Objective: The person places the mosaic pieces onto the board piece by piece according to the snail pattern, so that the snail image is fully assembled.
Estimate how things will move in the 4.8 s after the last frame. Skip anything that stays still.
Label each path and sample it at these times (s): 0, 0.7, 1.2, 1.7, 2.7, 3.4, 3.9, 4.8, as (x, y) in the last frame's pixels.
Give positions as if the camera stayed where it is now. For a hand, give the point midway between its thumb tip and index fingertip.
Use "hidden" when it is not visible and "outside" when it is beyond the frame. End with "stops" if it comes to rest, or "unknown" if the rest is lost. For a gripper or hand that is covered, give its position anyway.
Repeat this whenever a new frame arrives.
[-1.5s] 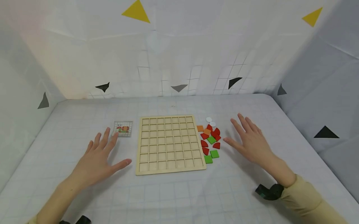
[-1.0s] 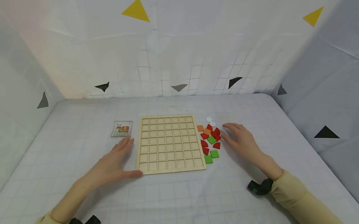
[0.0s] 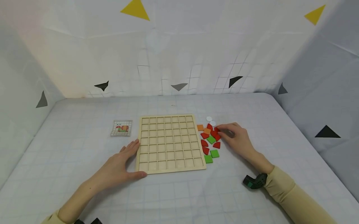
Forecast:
red quarter-circle tile: (217, 130) (217, 134) (217, 133) (218, 131) (218, 127) (197, 126) (187, 129) (184, 130)
right hand: (222, 131) (222, 131) (220, 134) (222, 132) (223, 127) (202, 127) (191, 129) (190, 130)

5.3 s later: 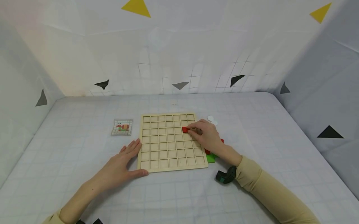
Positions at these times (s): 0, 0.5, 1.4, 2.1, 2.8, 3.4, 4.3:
right hand: (191, 131) (196, 127) (208, 127) (208, 129) (210, 127) stops

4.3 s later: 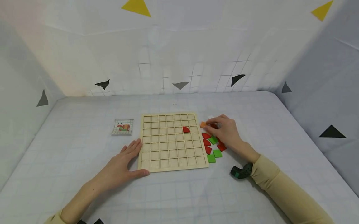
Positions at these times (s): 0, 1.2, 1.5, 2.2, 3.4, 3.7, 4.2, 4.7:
orange square tile: (204, 125) (184, 128) (179, 129) stops
right hand: (209, 125) (189, 128) (184, 129) (184, 129) (188, 126) (205, 124) (219, 126) (219, 126)

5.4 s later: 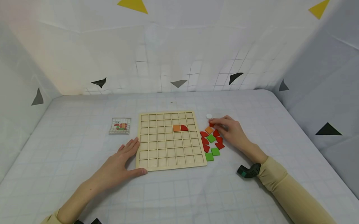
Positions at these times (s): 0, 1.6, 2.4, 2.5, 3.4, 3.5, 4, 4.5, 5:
red quarter-circle tile: (211, 124) (210, 126) (210, 123) (205, 124) (175, 125) (172, 125) (169, 128) stops
right hand: (216, 125) (215, 126) (216, 123) (211, 123) (180, 125) (178, 125) (174, 127) stops

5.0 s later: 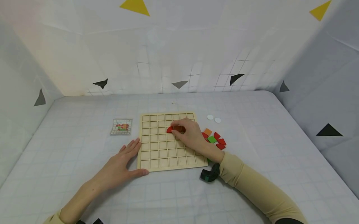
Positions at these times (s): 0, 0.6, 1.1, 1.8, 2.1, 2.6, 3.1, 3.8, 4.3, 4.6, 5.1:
right hand: (175, 128) (180, 120) (202, 122) (212, 132) (209, 136) (209, 136) (210, 134) (214, 131) (212, 133) (210, 135) (210, 136)

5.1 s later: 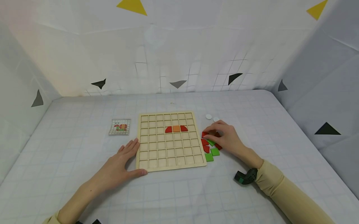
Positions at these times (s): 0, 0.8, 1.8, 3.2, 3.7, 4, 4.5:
red quarter-circle tile: (205, 134) (200, 133) (186, 135) stops
right hand: (209, 136) (203, 134) (189, 136) (190, 132) (194, 126) (204, 121) (218, 127)

